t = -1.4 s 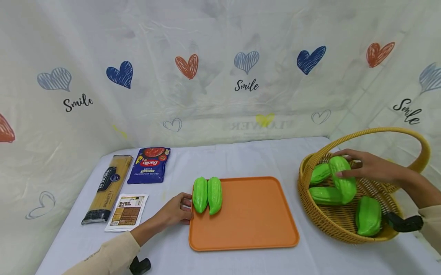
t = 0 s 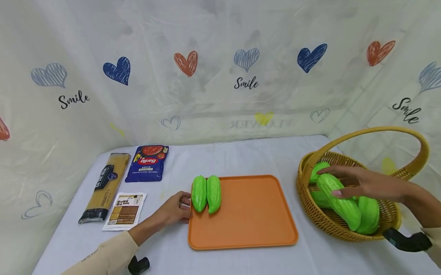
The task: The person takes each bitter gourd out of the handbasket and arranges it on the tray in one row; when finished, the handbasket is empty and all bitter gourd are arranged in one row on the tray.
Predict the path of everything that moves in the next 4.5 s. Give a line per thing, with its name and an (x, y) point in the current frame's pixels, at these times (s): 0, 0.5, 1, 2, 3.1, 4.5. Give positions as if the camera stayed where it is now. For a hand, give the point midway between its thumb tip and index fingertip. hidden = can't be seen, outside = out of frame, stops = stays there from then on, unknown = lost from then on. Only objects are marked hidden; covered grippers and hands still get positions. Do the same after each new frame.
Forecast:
green bitter gourd: (339, 201) (334, 210) (316, 215) (282, 210) (250, 205) (229, 194)
right hand: (331, 183) (325, 192) (306, 199) (276, 194) (251, 190) (231, 181)

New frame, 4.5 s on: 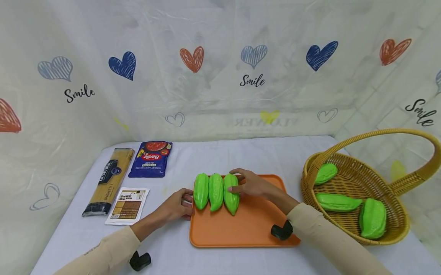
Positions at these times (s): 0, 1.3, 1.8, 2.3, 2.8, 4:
right hand: (235, 180) (258, 181) (286, 194) (325, 203) (340, 180) (338, 165)

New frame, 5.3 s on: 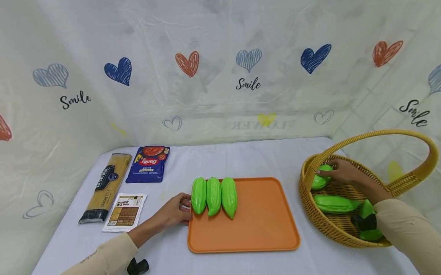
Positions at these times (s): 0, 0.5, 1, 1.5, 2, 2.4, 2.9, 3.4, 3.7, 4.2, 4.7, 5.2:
green bitter gourd: (321, 177) (321, 178) (323, 177) (328, 177) (329, 180) (334, 183) (339, 197) (339, 214) (332, 221) (305, 216) (279, 210) (266, 204)
right hand: (329, 169) (327, 167) (331, 164) (334, 163) (334, 165) (337, 166) (335, 177) (331, 191) (323, 198) (300, 196) (276, 192) (266, 189)

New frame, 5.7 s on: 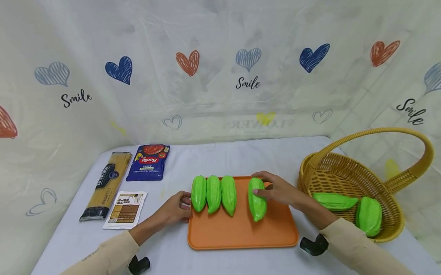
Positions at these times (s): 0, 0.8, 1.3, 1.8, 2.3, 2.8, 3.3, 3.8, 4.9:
green bitter gourd: (257, 199) (248, 194) (245, 191) stops
right hand: (258, 184) (251, 180) (247, 178) (247, 179) (250, 177) (254, 178) (268, 186) (298, 196) (331, 184)

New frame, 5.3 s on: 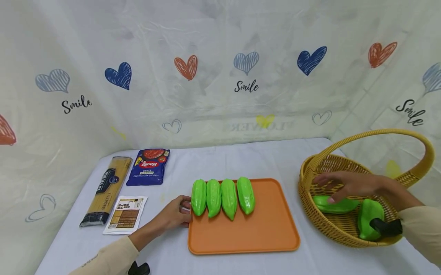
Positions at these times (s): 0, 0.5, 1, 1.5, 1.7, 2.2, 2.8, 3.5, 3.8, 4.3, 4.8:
green bitter gourd: (335, 205) (335, 204) (336, 203) (337, 202) (337, 201) (337, 200) (335, 200) (338, 202) (341, 204) (339, 211) (323, 212)
right hand: (329, 191) (325, 198) (326, 198) (329, 193) (329, 190) (327, 187) (328, 181) (332, 181) (335, 184) (332, 190) (318, 192)

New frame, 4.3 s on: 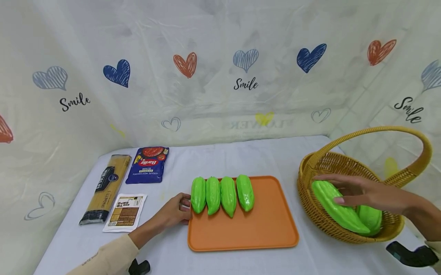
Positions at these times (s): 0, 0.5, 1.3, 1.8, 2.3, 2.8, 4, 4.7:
green bitter gourd: (338, 208) (322, 209) (295, 207) (283, 206) (274, 204) (269, 199) (260, 193) (259, 193)
right hand: (331, 188) (318, 190) (295, 190) (284, 191) (275, 191) (270, 186) (262, 183) (266, 181)

